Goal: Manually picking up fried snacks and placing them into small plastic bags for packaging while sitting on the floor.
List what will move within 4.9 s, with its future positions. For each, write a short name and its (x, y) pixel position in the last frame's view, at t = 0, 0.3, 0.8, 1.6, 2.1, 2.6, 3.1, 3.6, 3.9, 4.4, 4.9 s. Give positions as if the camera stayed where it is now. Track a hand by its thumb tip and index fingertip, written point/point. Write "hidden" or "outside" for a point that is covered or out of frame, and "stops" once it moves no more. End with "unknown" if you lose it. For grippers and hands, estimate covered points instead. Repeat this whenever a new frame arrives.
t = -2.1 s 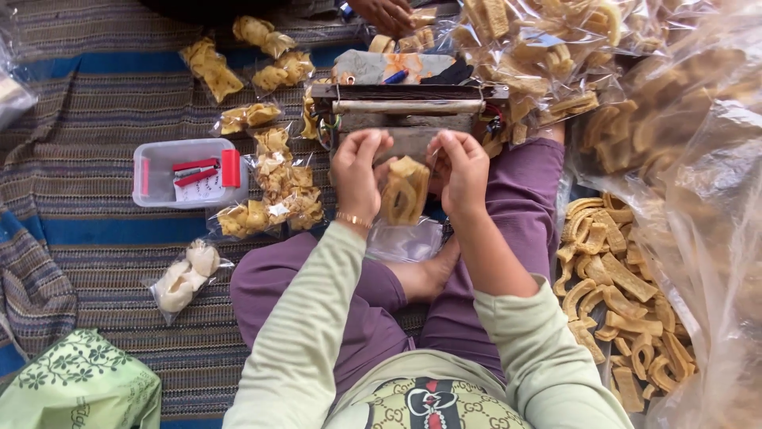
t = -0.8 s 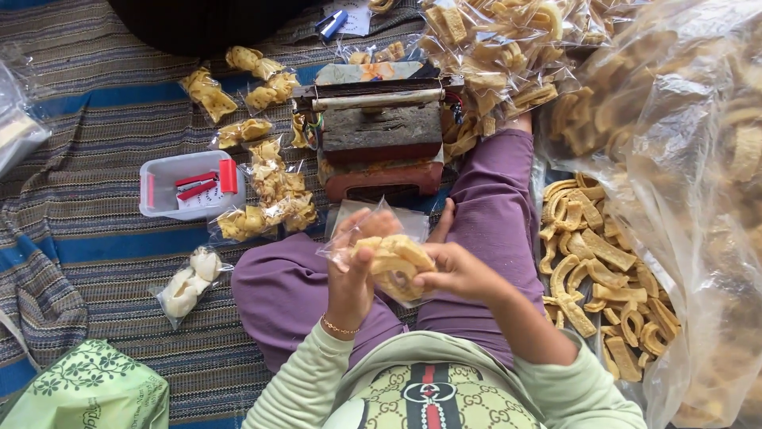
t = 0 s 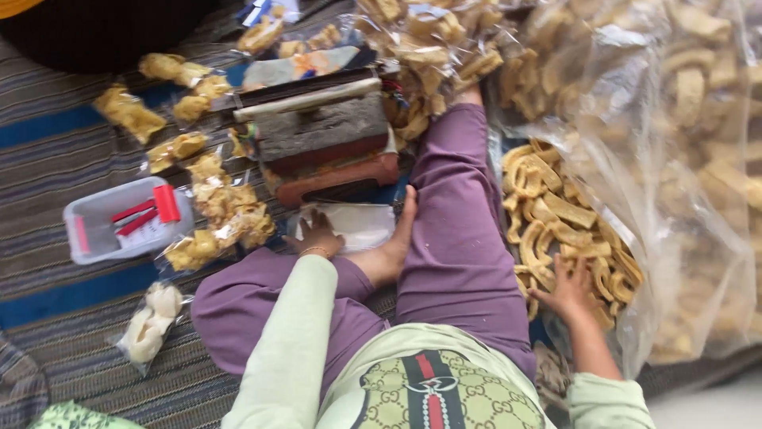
small clear plastic bag: hidden (344, 224) (345, 233) (332, 230) (397, 297) (400, 306) (398, 296) (400, 279) (405, 273) (398, 277) (413, 286)
handful of fried snack strips: hidden hidden hidden (564, 220) (492, 242) (423, 317) (413, 307) (434, 280) (409, 269) (394, 279) (407, 299)
left hand: (339, 236)/(322, 215) (312, 223)/(314, 205) (337, 256)/(325, 214) (327, 238)/(301, 198) (376, 282)/(409, 255) (411, 289)/(421, 280) (392, 294)/(400, 253) (395, 279)/(407, 239) (388, 278)/(397, 235) (404, 308)/(396, 234) (403, 311)/(414, 278)
right hand: (526, 290)/(556, 254) (527, 270)/(549, 243) (528, 276)/(542, 238) (570, 207)/(583, 197) (480, 248)/(498, 225) (403, 349)/(403, 344) (406, 298)/(400, 291) (435, 303)/(419, 273) (416, 280)/(391, 254) (418, 269)/(422, 275) (523, 280)/(518, 272)

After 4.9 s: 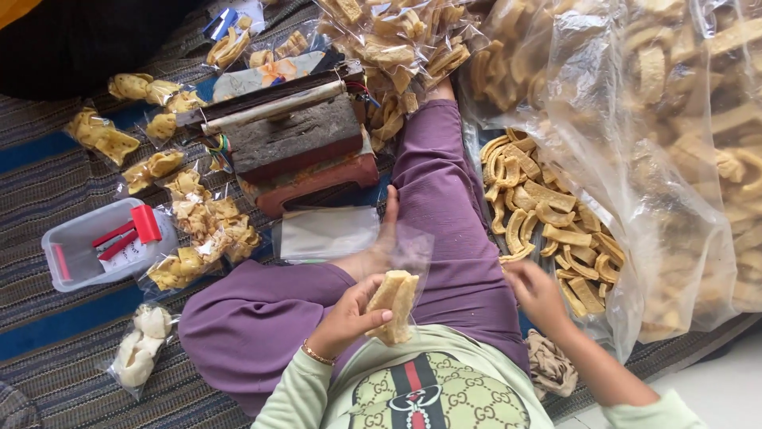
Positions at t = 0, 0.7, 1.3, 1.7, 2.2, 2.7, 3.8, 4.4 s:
small clear plastic bag: (398, 292) (382, 270) (364, 261) (332, 244) (304, 240) (308, 244) (405, 254) hidden
handful of fried snack strips: (393, 305) (387, 287) (369, 273) (343, 258) (318, 255) (322, 259) (402, 265) hidden
left hand: (389, 317)/(398, 283) (378, 296)/(380, 251) (355, 288)/(356, 241) (325, 281)/(326, 234) (292, 277)/(296, 234) (296, 280)/(300, 238) (399, 292)/(392, 230) (572, 290)/(565, 282)
right hand: (508, 276)/(503, 269) (511, 319)/(517, 336) (520, 231)/(522, 219) (538, 243)/(546, 249) (499, 278)/(503, 244) (528, 230)/(549, 210) (437, 239)/(419, 185) (470, 89)/(474, 90)

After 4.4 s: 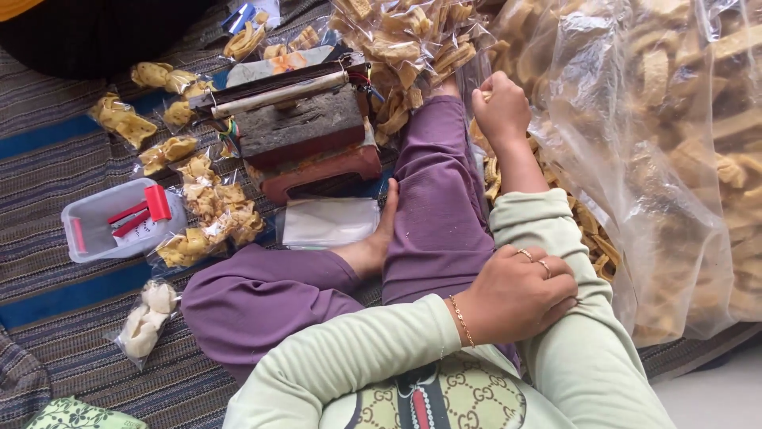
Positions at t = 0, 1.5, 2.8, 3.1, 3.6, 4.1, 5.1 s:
small clear plastic bag: hidden (425, 228) (387, 230) (397, 233) (362, 235) (361, 236) (423, 258)
handful of fried snack strips: hidden (424, 234) (390, 244) (398, 246) (367, 250) (363, 250) (417, 270)
curved fried snack piece: hidden hidden hidden hidden hidden (529, 194) (536, 167)
left hand: (573, 295)/(567, 287) (418, 252)/(425, 208) (383, 262)/(384, 230) (390, 263)/(385, 228) (356, 267)/(356, 237) (353, 268)/(351, 234) (399, 298)/(410, 248)
right hand: (482, 93)/(486, 94) (433, 215)/(428, 200) (511, 205)/(516, 197) (502, 212)/(509, 207) (547, 212)/(556, 204) (531, 201)/(531, 194) (541, 179)/(560, 155)

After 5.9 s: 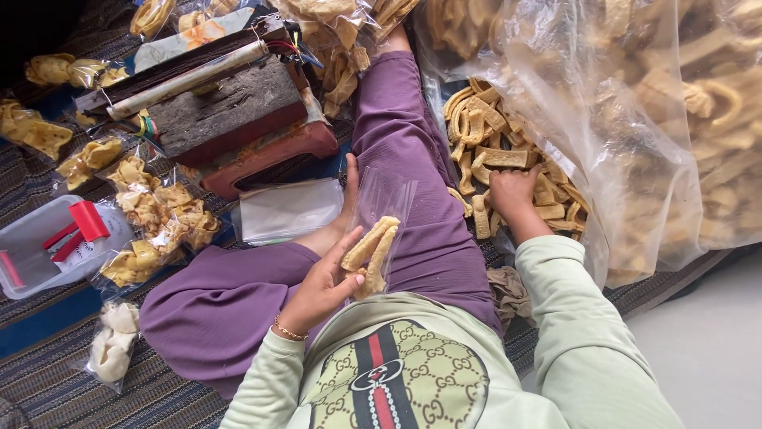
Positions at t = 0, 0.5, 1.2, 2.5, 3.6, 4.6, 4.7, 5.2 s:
small clear plastic bag: (377, 238) (375, 242) (362, 225) (378, 260) (337, 267) (270, 179) (251, 166) (253, 152)
handful of fried snack strips: (373, 254) (372, 255) (360, 235) (376, 265) hidden hidden hidden hidden
left hand: (361, 282)/(359, 226) (362, 281)/(358, 225) (359, 266)/(343, 206) (384, 272)/(382, 231) (315, 274)/(313, 267) (228, 171)/(231, 171) (197, 136)/(203, 138) (195, 110)/(198, 111)
right hand: (493, 192)/(501, 182) (491, 193)/(500, 188) (483, 212)/(484, 197) (389, 245)/(391, 242) (368, 261)/(362, 254) (282, 132)/(276, 132) (259, 96)/(255, 98) (256, 80)/(261, 85)

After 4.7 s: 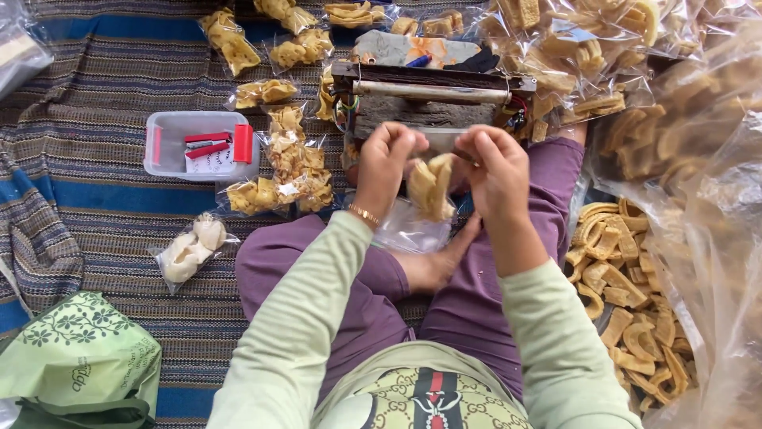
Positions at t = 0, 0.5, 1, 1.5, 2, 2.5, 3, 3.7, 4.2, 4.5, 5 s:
small clear plastic bag: (433, 181) (420, 162) (424, 195) (420, 287) (424, 343) (458, 269) hidden hidden hidden hidden hidden
small clear plastic bag: hidden hidden hidden hidden hidden hidden (401, 225) (395, 213) (394, 213) (394, 231) (376, 264)
left hand: (410, 135)/(411, 137) (398, 104)/(398, 106) (423, 164)/(423, 164) (369, 241)/(372, 242) (450, 363)/(445, 335) (360, 307)/(370, 250) (386, 216)/(376, 202) (378, 222)/(368, 199) (352, 222)/(343, 187) (354, 237)/(350, 213) (356, 247)/(352, 221)
right hand: (482, 132)/(475, 130) (465, 108)/(464, 114) (463, 158)/(472, 139) (542, 249)/(517, 256) (436, 370)/(438, 346) (484, 311)/(471, 293) (635, 282)/(618, 296) (575, 270)/(599, 266) (595, 291)/(599, 286) (573, 301)/(598, 286) (576, 292)/(601, 270)

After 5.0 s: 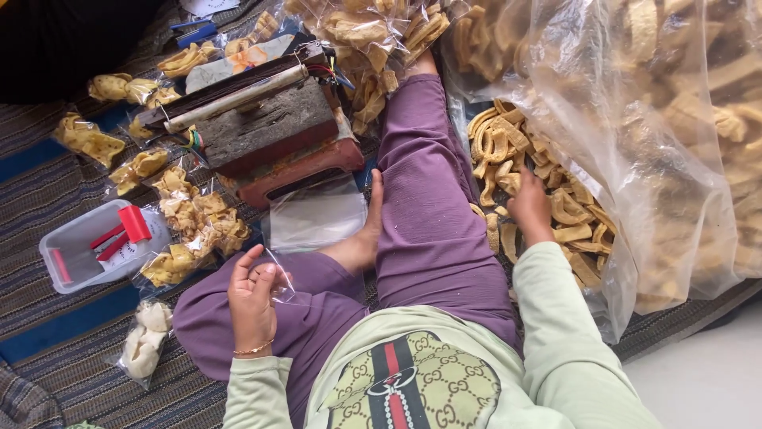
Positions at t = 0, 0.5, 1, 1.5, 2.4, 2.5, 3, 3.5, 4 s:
small clear plastic bag: (298, 272) (296, 318) (398, 287) (399, 309) (409, 289) (413, 288) (383, 285) (367, 282) (355, 320)
handful of curled fried snacks: (512, 182) (537, 180) (401, 244) (369, 264) (377, 261) (381, 257) (372, 282) (358, 272) (357, 343)
left hand: (270, 267)/(257, 246) (278, 284)/(272, 264) (377, 282)/(385, 274) (366, 293)/(372, 264) (383, 276)/(381, 251) (385, 278)/(383, 247) (365, 287)/(373, 244) (351, 290)/(348, 249) (327, 298)/(313, 265)
right hand: (512, 200)/(523, 169) (537, 189)/(554, 157) (401, 259)/(393, 208) (375, 272)/(358, 236) (390, 273)/(388, 253) (393, 269)/(392, 252) (380, 292)/(375, 278) (373, 294)/(356, 239) (343, 324)/(351, 305)

